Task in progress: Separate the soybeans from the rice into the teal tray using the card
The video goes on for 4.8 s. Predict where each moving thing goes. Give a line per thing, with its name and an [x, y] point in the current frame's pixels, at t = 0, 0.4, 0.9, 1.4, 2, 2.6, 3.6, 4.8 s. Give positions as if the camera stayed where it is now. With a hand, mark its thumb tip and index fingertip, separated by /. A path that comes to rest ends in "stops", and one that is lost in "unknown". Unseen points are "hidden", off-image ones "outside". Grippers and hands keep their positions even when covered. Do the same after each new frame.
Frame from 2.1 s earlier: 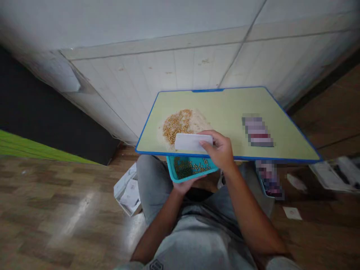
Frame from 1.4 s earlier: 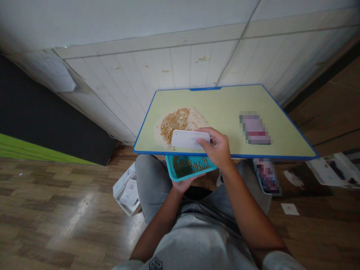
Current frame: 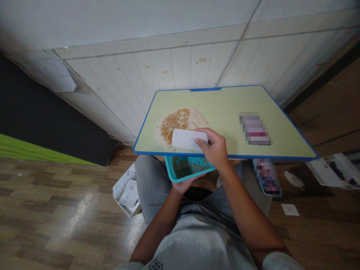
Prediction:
white plastic card: [190, 140] [191, 136] [185, 140] [187, 135] [192, 127] [187, 129] [189, 139] [191, 138]
right hand: [195, 140]/[192, 133] [196, 137]/[195, 130] [190, 139]/[187, 132] [192, 135]/[188, 128] [197, 128]/[194, 121] [192, 129]/[188, 123] [194, 138]/[190, 132] [197, 137]/[193, 131]

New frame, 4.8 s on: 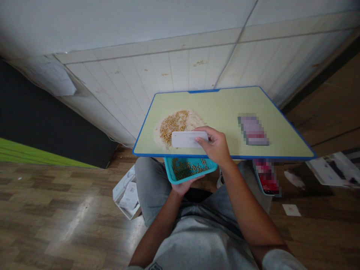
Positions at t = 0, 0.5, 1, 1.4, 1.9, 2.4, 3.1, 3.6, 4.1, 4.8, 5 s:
white plastic card: [190, 140] [190, 140] [189, 144] [191, 135] [193, 132] [186, 137] [184, 142] [192, 131] [198, 127] [201, 127] [201, 128]
right hand: [195, 138]/[192, 133] [195, 139]/[191, 134] [193, 142]/[190, 137] [197, 136]/[195, 128] [199, 136]/[199, 129] [193, 139]/[196, 135] [189, 143]/[183, 134] [197, 132]/[193, 123] [202, 129]/[198, 119] [208, 129]/[204, 120] [208, 130]/[203, 121]

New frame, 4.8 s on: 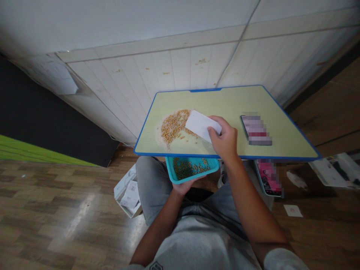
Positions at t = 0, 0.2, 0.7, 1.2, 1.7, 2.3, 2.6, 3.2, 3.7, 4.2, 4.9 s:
white plastic card: [203, 126] [203, 127] [196, 133] [192, 138] [192, 145] [188, 141] [187, 143] [197, 132] [197, 129] stops
right hand: [210, 129]/[206, 120] [210, 129]/[205, 120] [202, 134]/[196, 126] [198, 137]/[191, 131] [197, 143]/[190, 138] [192, 140]/[186, 137] [192, 142]/[186, 140] [203, 134]/[196, 126] [201, 132]/[196, 123] stops

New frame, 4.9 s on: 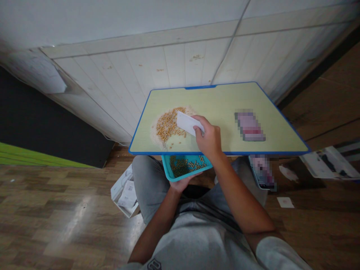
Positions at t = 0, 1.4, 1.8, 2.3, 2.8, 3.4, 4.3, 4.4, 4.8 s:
white plastic card: [191, 124] [187, 136] [186, 141] [187, 144] [186, 144] [189, 136] [186, 135] stops
left hand: [170, 162]/[182, 155] [171, 161]/[181, 153] [170, 162]/[179, 154] [170, 162]/[180, 154] [171, 161]/[181, 154] [170, 161]/[183, 153] [170, 161]/[186, 152] [169, 160]/[186, 151] [169, 159]/[187, 149]
right hand: [196, 127]/[190, 118] [191, 135]/[185, 130] [191, 139]/[185, 135] [190, 142]/[184, 139] [190, 142]/[184, 139] [195, 135]/[190, 128] [192, 134]/[185, 128] stops

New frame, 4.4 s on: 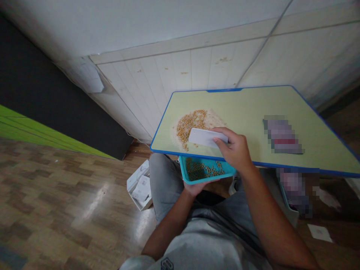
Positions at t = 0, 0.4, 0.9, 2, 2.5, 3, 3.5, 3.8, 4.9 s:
white plastic card: [208, 138] [207, 139] [206, 144] [203, 142] [208, 145] [208, 149] stops
right hand: [214, 138]/[207, 132] [213, 138]/[207, 133] [211, 143]/[206, 138] [207, 141]/[201, 139] [213, 145]/[206, 143] stops

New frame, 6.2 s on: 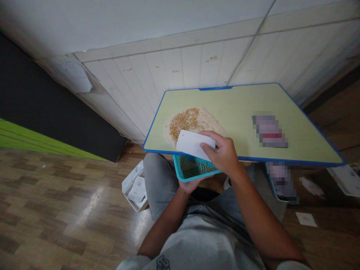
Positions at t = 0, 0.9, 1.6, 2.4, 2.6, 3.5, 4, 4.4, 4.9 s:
white plastic card: [196, 145] [196, 133] [198, 140] [200, 145] [200, 146] [197, 140] [195, 141] [194, 140] [194, 138]
right hand: [202, 144]/[196, 136] [201, 134]/[193, 128] [204, 138]/[196, 135] [204, 143]/[199, 140] [204, 143]/[199, 140] [203, 141]/[199, 131] [199, 140]/[193, 135] [200, 140]/[193, 137] [200, 143]/[193, 134]

